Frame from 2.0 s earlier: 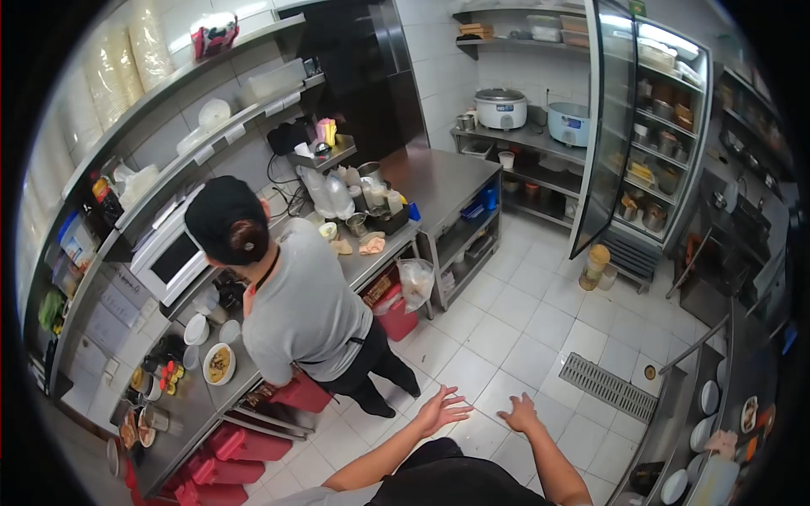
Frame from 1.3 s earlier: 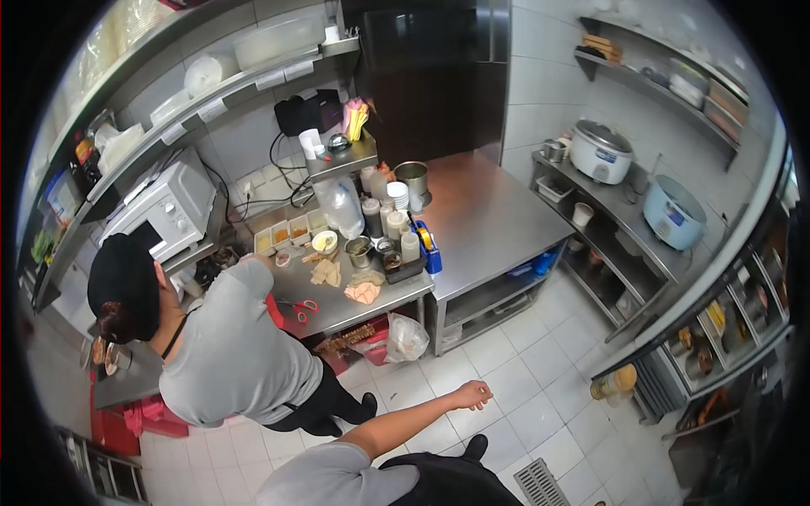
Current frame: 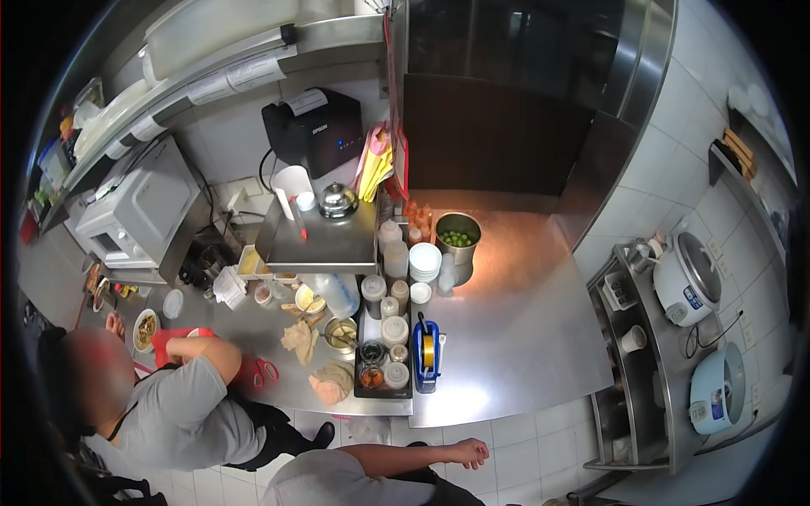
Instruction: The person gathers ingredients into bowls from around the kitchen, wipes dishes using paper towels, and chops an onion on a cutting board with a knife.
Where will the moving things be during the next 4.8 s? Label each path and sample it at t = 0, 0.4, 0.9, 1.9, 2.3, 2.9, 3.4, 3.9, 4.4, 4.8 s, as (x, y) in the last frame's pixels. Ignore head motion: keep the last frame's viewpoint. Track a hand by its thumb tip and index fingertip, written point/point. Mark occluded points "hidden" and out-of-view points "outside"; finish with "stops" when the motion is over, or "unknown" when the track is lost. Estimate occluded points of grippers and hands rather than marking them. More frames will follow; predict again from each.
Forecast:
left hand: (488, 457)/(486, 460) (451, 490)/(453, 489) outside outside outside (91, 428)/(94, 430) (121, 443)/(122, 445) (89, 398)/(92, 401) (103, 414)/(105, 417) (96, 400)/(98, 403)
right hand: outside/(504, 505) outside outside (130, 454)/(135, 443) (74, 366)/(77, 349) (97, 307)/(97, 295) (106, 305)/(106, 297) (108, 307)/(108, 301) (99, 299)/(103, 294) (99, 296)/(102, 293)

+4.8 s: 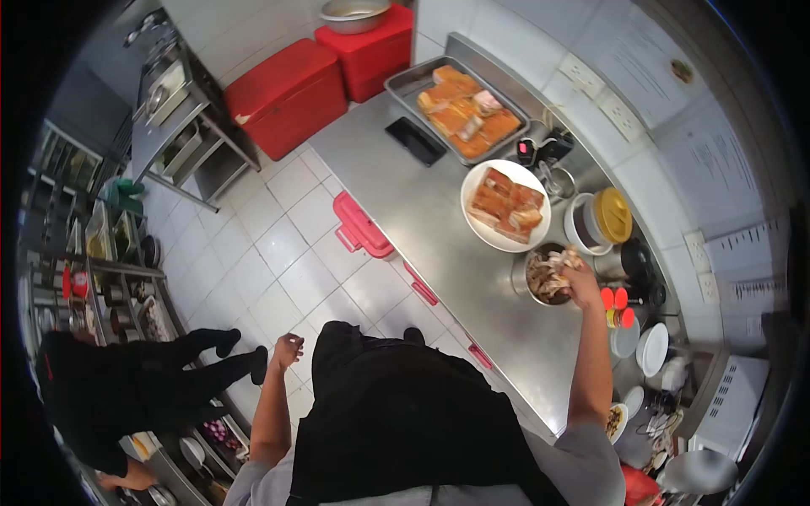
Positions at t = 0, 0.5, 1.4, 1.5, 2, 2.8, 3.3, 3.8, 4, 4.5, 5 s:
small steel mixing bowl: hidden hidden (74, 322) (74, 322) (74, 322) (73, 325) (45, 299) (72, 294) (79, 279) (82, 212) (87, 202)
handful of sliced pork strips: (561, 266) (562, 234) (120, 181) (114, 186) (102, 190) (73, 216) (76, 199) (77, 195) (76, 197) (65, 199) (76, 195)
left hand: (304, 339)/(302, 341) (266, 321)/(267, 327) (112, 236)/(116, 233) (94, 262)/(96, 260) (67, 325)/(67, 331) (68, 336)/(68, 339) (49, 298)/(47, 298) (74, 289)/(71, 290) (78, 277)/(77, 279) (77, 212)/(78, 215) (82, 201)/(83, 204)
right hand: (561, 268)/(560, 257) (567, 223)/(562, 219) (120, 182)/(121, 184) (113, 187)/(115, 190) (101, 191)/(103, 191) (73, 215)/(74, 217) (76, 199)/(77, 203) (77, 194)/(78, 199) (76, 196)/(77, 202) (66, 196)/(65, 204) (76, 196)/(75, 198)

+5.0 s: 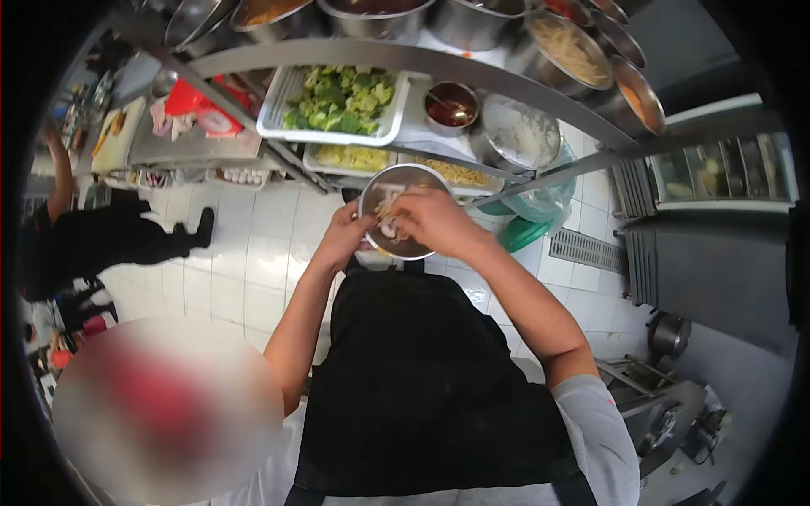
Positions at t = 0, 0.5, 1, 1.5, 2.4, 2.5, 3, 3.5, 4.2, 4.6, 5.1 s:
small steel mixing bowl: (404, 211) (395, 228) (395, 221) (412, 197) (433, 188) (432, 188) (414, 211) (411, 212) (406, 219) stops
handful of sliced pork strips: (395, 215) (380, 224) (376, 219) (400, 195) (421, 190) (419, 191) (398, 212) (395, 213) (393, 218) stops
handful of pale fish ball pieces: hidden hidden hidden (428, 128) (417, 188) (417, 192) (399, 224) (397, 225) (393, 230) stops
left hand: (374, 218)/(379, 207) (361, 240)/(364, 234) (359, 236)/(360, 231) (377, 208)/(381, 194) (396, 198)/(400, 192) (396, 198)/(399, 193) (383, 223)/(386, 217) (379, 224)/(383, 217) (375, 228)/(377, 229) stops
right hand: (404, 208)/(401, 200) (456, 65)/(462, 60) (477, 76)/(482, 71) (424, 123)/(415, 120) (442, 147)/(427, 137) (460, 108)/(449, 100) (501, 41)/(491, 43) (503, 44)/(495, 47) (497, 49)/(493, 53) (499, 44)/(498, 47) (493, 51)/(494, 53)

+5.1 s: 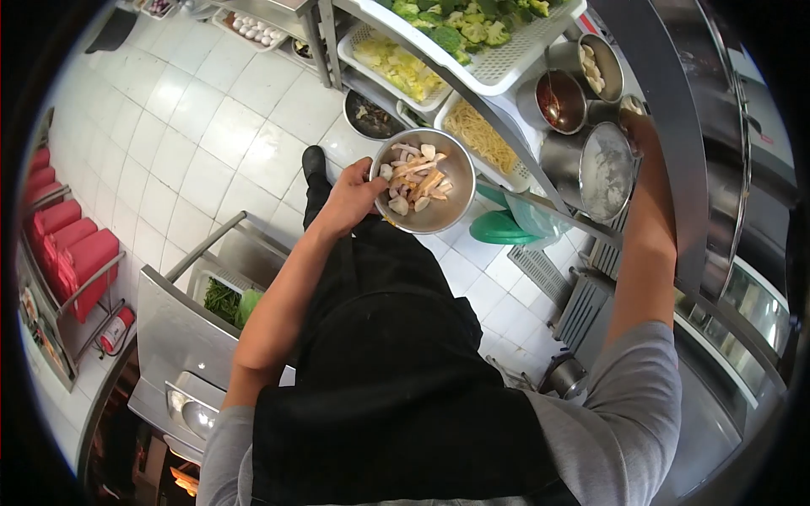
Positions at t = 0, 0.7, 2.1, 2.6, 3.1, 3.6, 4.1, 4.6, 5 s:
small steel mixing bowl: (423, 181) (436, 176) (428, 184) (389, 185) (464, 200) (497, 310) (467, 419) (423, 447) (435, 461)
handful of sliced pork strips: (415, 177) (427, 172) (418, 180) (381, 182) (454, 193) (491, 300) (467, 409) (426, 446) (427, 444)
handful of pale rectangular slices: (632, 111) (635, 130) (425, 190) (387, 193) (455, 205) (494, 300) (467, 413) (423, 443) (427, 448)
left hand: (387, 180)/(391, 176) (400, 173)/(406, 165) (390, 182)/(396, 171) (351, 190)/(355, 176) (439, 187)/(448, 176) (504, 300)/(507, 295) (504, 425)/(499, 420) (557, 410)/(554, 408) (528, 455)/(531, 450)
right hand: (634, 90)/(628, 89) (638, 118)/(641, 118) (636, 140)/(644, 141) (644, 153)/(648, 154) (571, 235)/(576, 225) (452, 401)/(444, 399) (453, 440)/(449, 439) (419, 452)/(416, 449) (459, 469)/(456, 467)

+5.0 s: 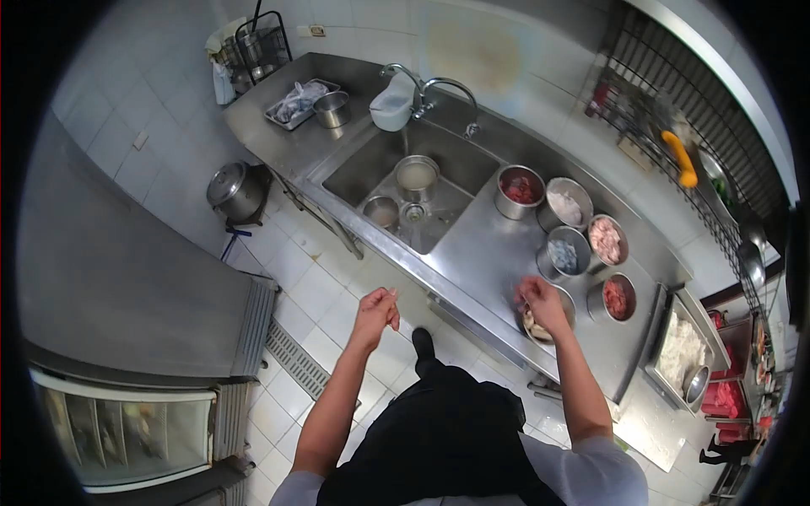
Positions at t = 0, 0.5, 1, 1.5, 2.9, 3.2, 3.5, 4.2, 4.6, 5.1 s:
handful of raw shrimp: (563, 256) (563, 256) (563, 256) (563, 256) (563, 256) (563, 256) (563, 256) (563, 257) (587, 253) outside
left hand: (390, 290)/(388, 306) (322, 237)/(329, 236) (392, 121)/(409, 134) (437, 149)/(437, 153) (460, 125)/(456, 137) (460, 123)/(459, 129) (461, 125)/(460, 131) (461, 134)/(461, 133) (489, 178)/(490, 170) (540, 301)/(539, 301)
right hand: (526, 288)/(523, 282) (452, 129)/(473, 128) (429, 122)/(416, 125) (421, 164)/(425, 154) (586, 249)/(588, 247) (576, 251)/(576, 250) (554, 261)/(558, 264) (561, 259)/(562, 263) (584, 253)/(584, 254) outside

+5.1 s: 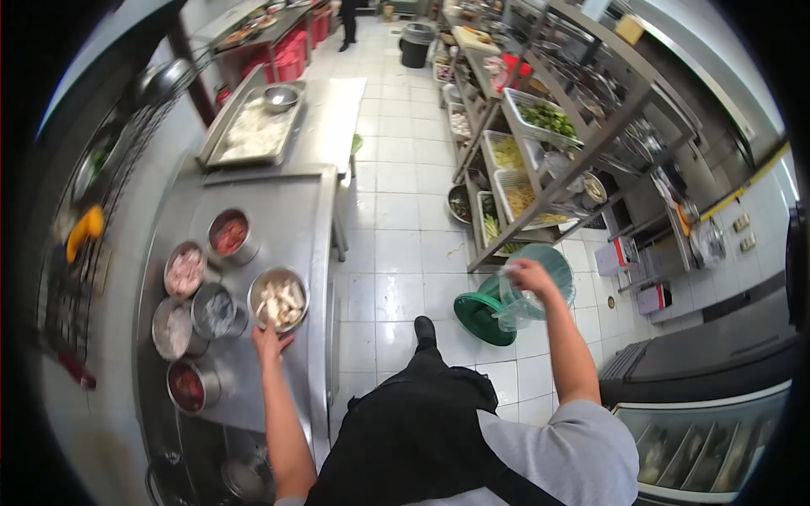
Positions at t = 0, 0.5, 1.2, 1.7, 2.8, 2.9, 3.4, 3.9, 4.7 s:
small steel mixing bowl: (278, 300) (285, 268) (367, 200) (389, 142) (462, 113) (462, 112) (471, 115) (512, 128) (526, 131)
handful of sliced pork strips: (278, 302) (287, 272) (367, 203) (389, 145) (462, 114) (464, 114) (472, 116) (510, 129) (524, 132)
handful of pale rectangular slices: (282, 301) (289, 274) (368, 206) (390, 148) (462, 117) (463, 116) (471, 118) (510, 132) (524, 135)
handful of raw shrimp: (510, 269) (531, 222) (547, 179) (559, 184) (545, 187) (550, 190) (555, 188) (561, 186) (537, 143)
left hand: (270, 317)/(270, 317) (276, 299)/(272, 296) (349, 221)/(346, 219) (367, 155)/(368, 152) (443, 114)/(444, 114) (444, 113)/(444, 113) (452, 116)/(452, 117) (490, 128)/(485, 128) (508, 130)/(504, 133)
right hand: (509, 269)/(507, 267) (574, 179)/(577, 175) (544, 179)/(544, 176) (557, 188)/(556, 181) (550, 195)/(545, 187) (558, 196)/(556, 188) (560, 193)/(559, 186) (566, 186)/(568, 181) (548, 146)/(550, 137)

